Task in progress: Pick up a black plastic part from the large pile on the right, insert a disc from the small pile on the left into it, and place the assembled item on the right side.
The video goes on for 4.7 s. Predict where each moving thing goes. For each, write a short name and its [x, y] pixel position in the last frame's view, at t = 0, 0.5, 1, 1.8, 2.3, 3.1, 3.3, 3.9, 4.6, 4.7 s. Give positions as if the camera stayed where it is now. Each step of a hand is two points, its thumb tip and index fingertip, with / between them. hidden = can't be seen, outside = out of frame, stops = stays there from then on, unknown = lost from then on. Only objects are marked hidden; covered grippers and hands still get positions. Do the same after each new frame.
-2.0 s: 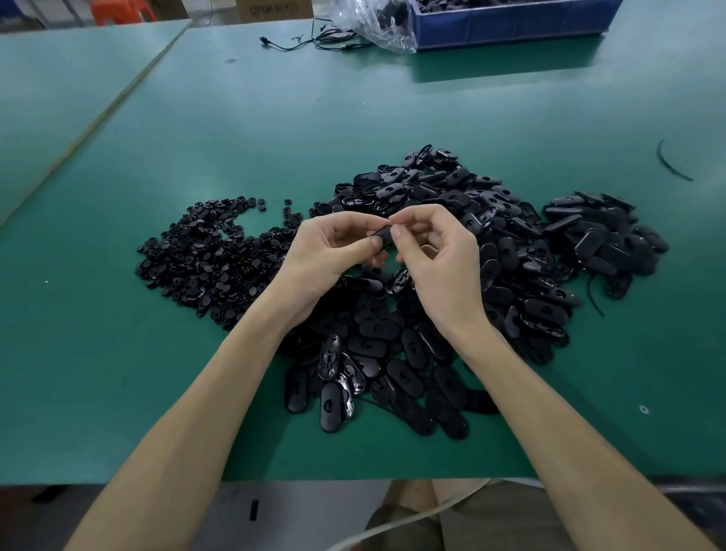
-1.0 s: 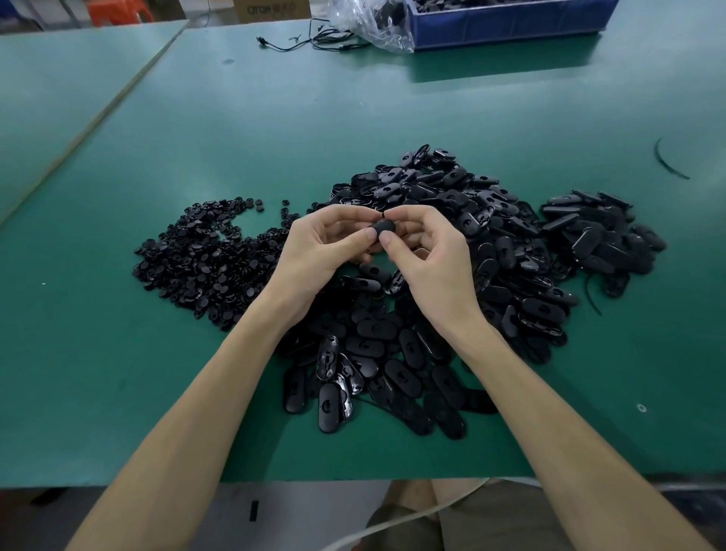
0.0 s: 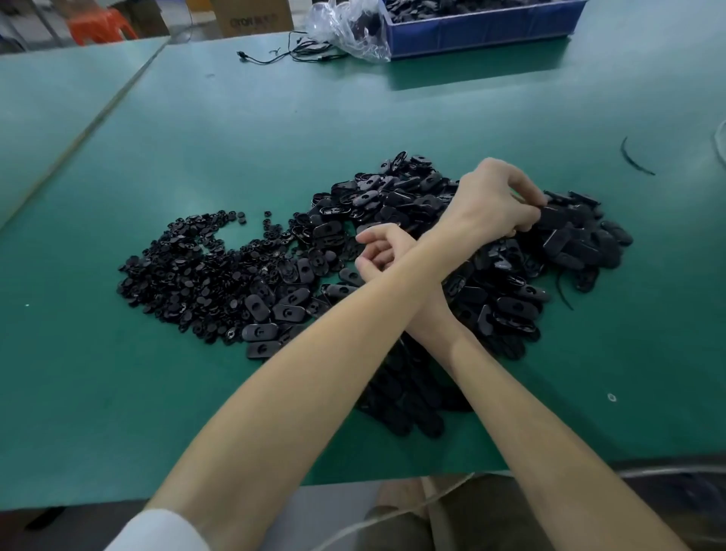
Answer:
small black disc: hidden hidden hidden hidden [336, 211] [358, 226] [357, 223] hidden hidden hidden
left hand: [523, 218]/[530, 210] [488, 199]/[512, 191] [279, 225]/[287, 215] [280, 229]/[288, 221] [328, 214]/[335, 210] [351, 231]/[354, 223] [350, 230]/[350, 224] [349, 230]/[355, 220] [349, 234]/[357, 227] [350, 235]/[358, 228]
right hand: [368, 266]/[364, 246] [368, 281]/[361, 257] [342, 276]/[347, 239] [353, 277]/[341, 261] [380, 243]/[377, 227] [386, 241]/[383, 213] [380, 242]/[382, 214] [371, 242]/[377, 221] [367, 242]/[376, 228] [367, 242]/[378, 227]

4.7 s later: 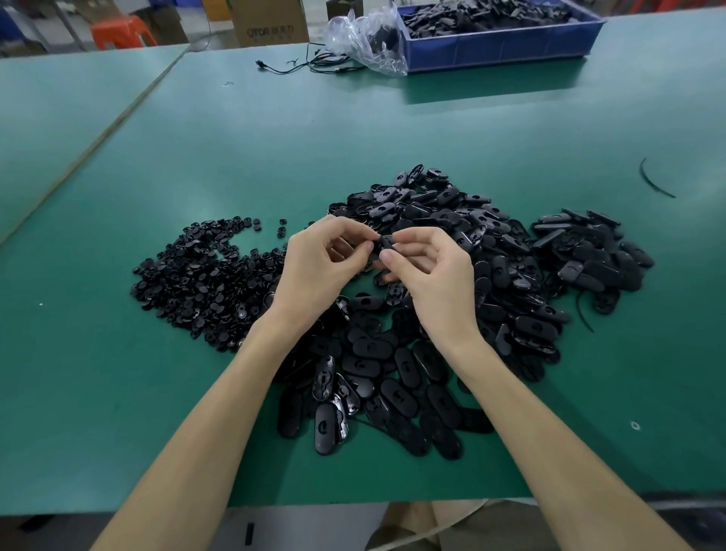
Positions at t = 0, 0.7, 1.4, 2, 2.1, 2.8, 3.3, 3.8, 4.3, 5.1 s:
black oval plastic shell: [385, 243] [386, 245] [380, 251] [378, 253] [380, 255] [382, 255] [381, 259] [379, 262] [383, 256] [387, 245]
left hand: [367, 247]/[375, 240] [375, 254]/[377, 244] [375, 263]/[379, 252] [371, 254]/[383, 249] [373, 260]/[381, 251] [372, 259]/[380, 253] [372, 264]/[377, 258] [370, 267]/[376, 260] [376, 265]/[382, 253] [373, 253]/[379, 249]
right hand: [384, 255]/[395, 240] [381, 258]/[392, 241] [389, 252]/[390, 241] [389, 250]/[390, 241] [387, 251]/[387, 242] [395, 251]/[388, 245] [390, 252]/[383, 248] [388, 261]/[382, 252] [397, 252]/[390, 246] [403, 246]/[399, 237]

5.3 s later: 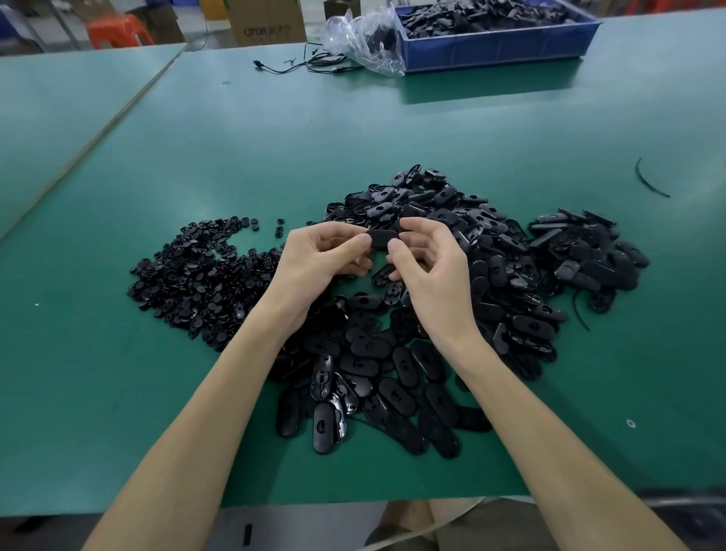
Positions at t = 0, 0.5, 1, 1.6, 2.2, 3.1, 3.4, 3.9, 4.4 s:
black oval plastic shell: [381, 239] [508, 222] hidden hidden hidden hidden hidden hidden hidden
black oval plastic shell: hidden hidden hidden hidden [382, 280] [389, 257] [377, 255] [379, 255] [371, 254]
small black disc: hidden hidden hidden hidden hidden hidden [360, 255] [364, 250] [364, 241]
left hand: [366, 241]/[368, 239] [486, 214]/[485, 214] [553, 237]/[555, 247] [296, 229]/[313, 217] [289, 248]/[293, 245] [359, 256]/[357, 257] [349, 250]/[352, 258] [354, 251]/[367, 250] [356, 241]/[366, 236]
right hand: [395, 241]/[400, 224] [387, 270]/[385, 265] [372, 270]/[373, 248] [365, 276]/[375, 247] [374, 276]/[370, 270] [398, 247]/[389, 245] [388, 249]/[382, 242] [399, 253]/[389, 244] [390, 256]/[383, 249]

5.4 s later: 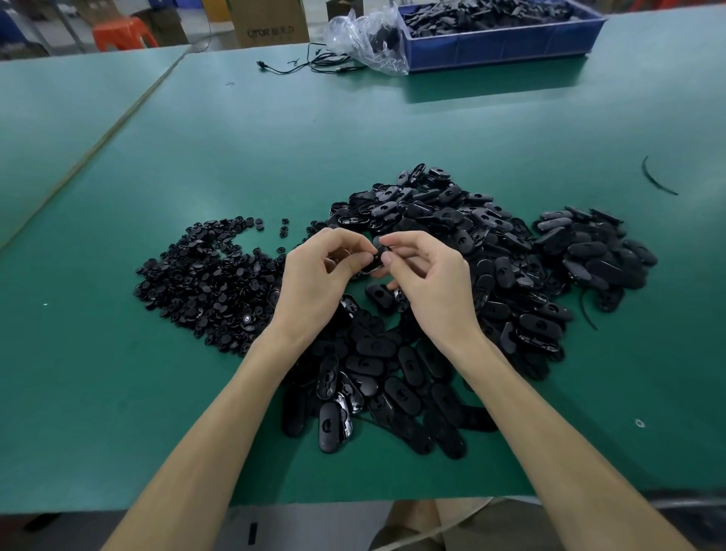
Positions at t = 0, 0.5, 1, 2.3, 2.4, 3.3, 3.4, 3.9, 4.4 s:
black oval plastic shell: [378, 258] [376, 259] [376, 261] [368, 262] [368, 262] [378, 258] [377, 257] [375, 252] [558, 225]
left hand: [367, 258]/[372, 254] [366, 262]/[372, 258] [366, 262]/[372, 258] [363, 271]/[368, 257] [364, 271]/[369, 258] [371, 267]/[372, 254] [372, 267]/[373, 254] [367, 261]/[367, 249] [534, 228]/[546, 214]
right hand: [390, 257]/[384, 243] [387, 261]/[381, 245] [387, 261]/[381, 246] [382, 269]/[378, 257] [382, 270]/[378, 258] [385, 265]/[382, 252] [385, 264]/[382, 251] [389, 253]/[385, 240] [401, 262]/[392, 254]

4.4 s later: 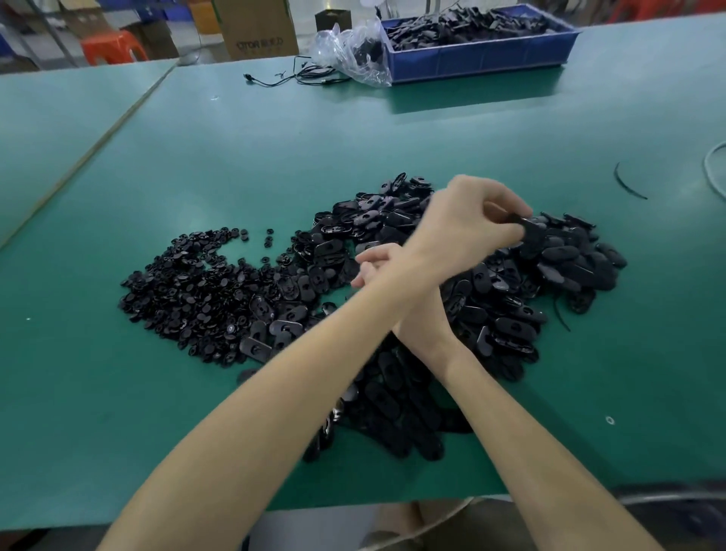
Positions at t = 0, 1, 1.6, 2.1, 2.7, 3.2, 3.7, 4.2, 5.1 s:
small black disc: hidden hidden hidden hidden [323, 225] [337, 235] [353, 245] [347, 241] hidden
left hand: [506, 233]/[517, 220] [309, 237]/[334, 231] [287, 257]/[289, 252] [290, 236]/[296, 232] [312, 227]/[318, 221] [331, 239]/[334, 226] [344, 250]/[351, 239] [341, 249]/[347, 233] [348, 252]/[343, 248]
right hand: [381, 269]/[373, 261] [334, 305]/[339, 275] [350, 299]/[341, 269] [351, 290]/[340, 277] [361, 270]/[355, 257] [364, 270]/[359, 251] [372, 259]/[372, 250] stops

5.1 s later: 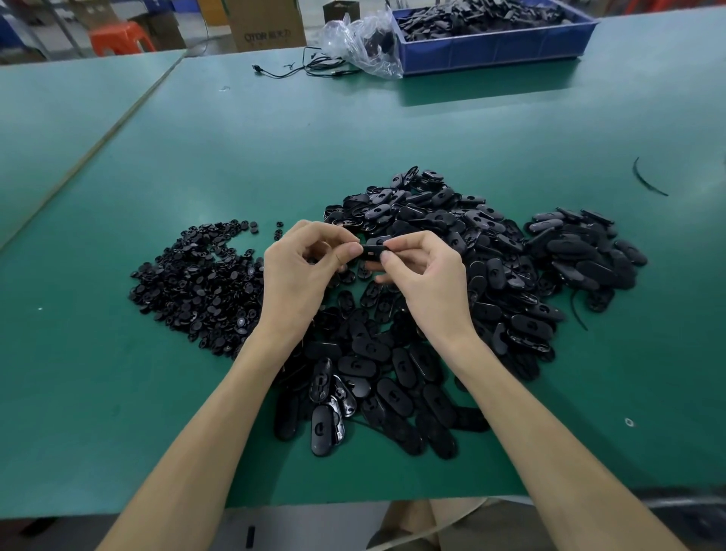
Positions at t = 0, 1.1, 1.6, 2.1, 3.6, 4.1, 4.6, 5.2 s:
black oval plastic shell: [373, 251] [372, 254] [371, 254] [367, 253] [356, 248] [359, 250] [363, 258] [362, 250]
left hand: [360, 247]/[356, 243] [364, 261]/[363, 255] [362, 260]/[357, 250] [363, 258]/[351, 243] [352, 242]/[359, 254] [353, 245]/[365, 259] stops
right hand: [386, 255]/[389, 249] [380, 266]/[384, 259] [381, 264]/[385, 258] [379, 264]/[382, 258] [362, 263]/[369, 258] [373, 256]/[374, 252] [367, 261]/[373, 259] [368, 259]/[374, 254]

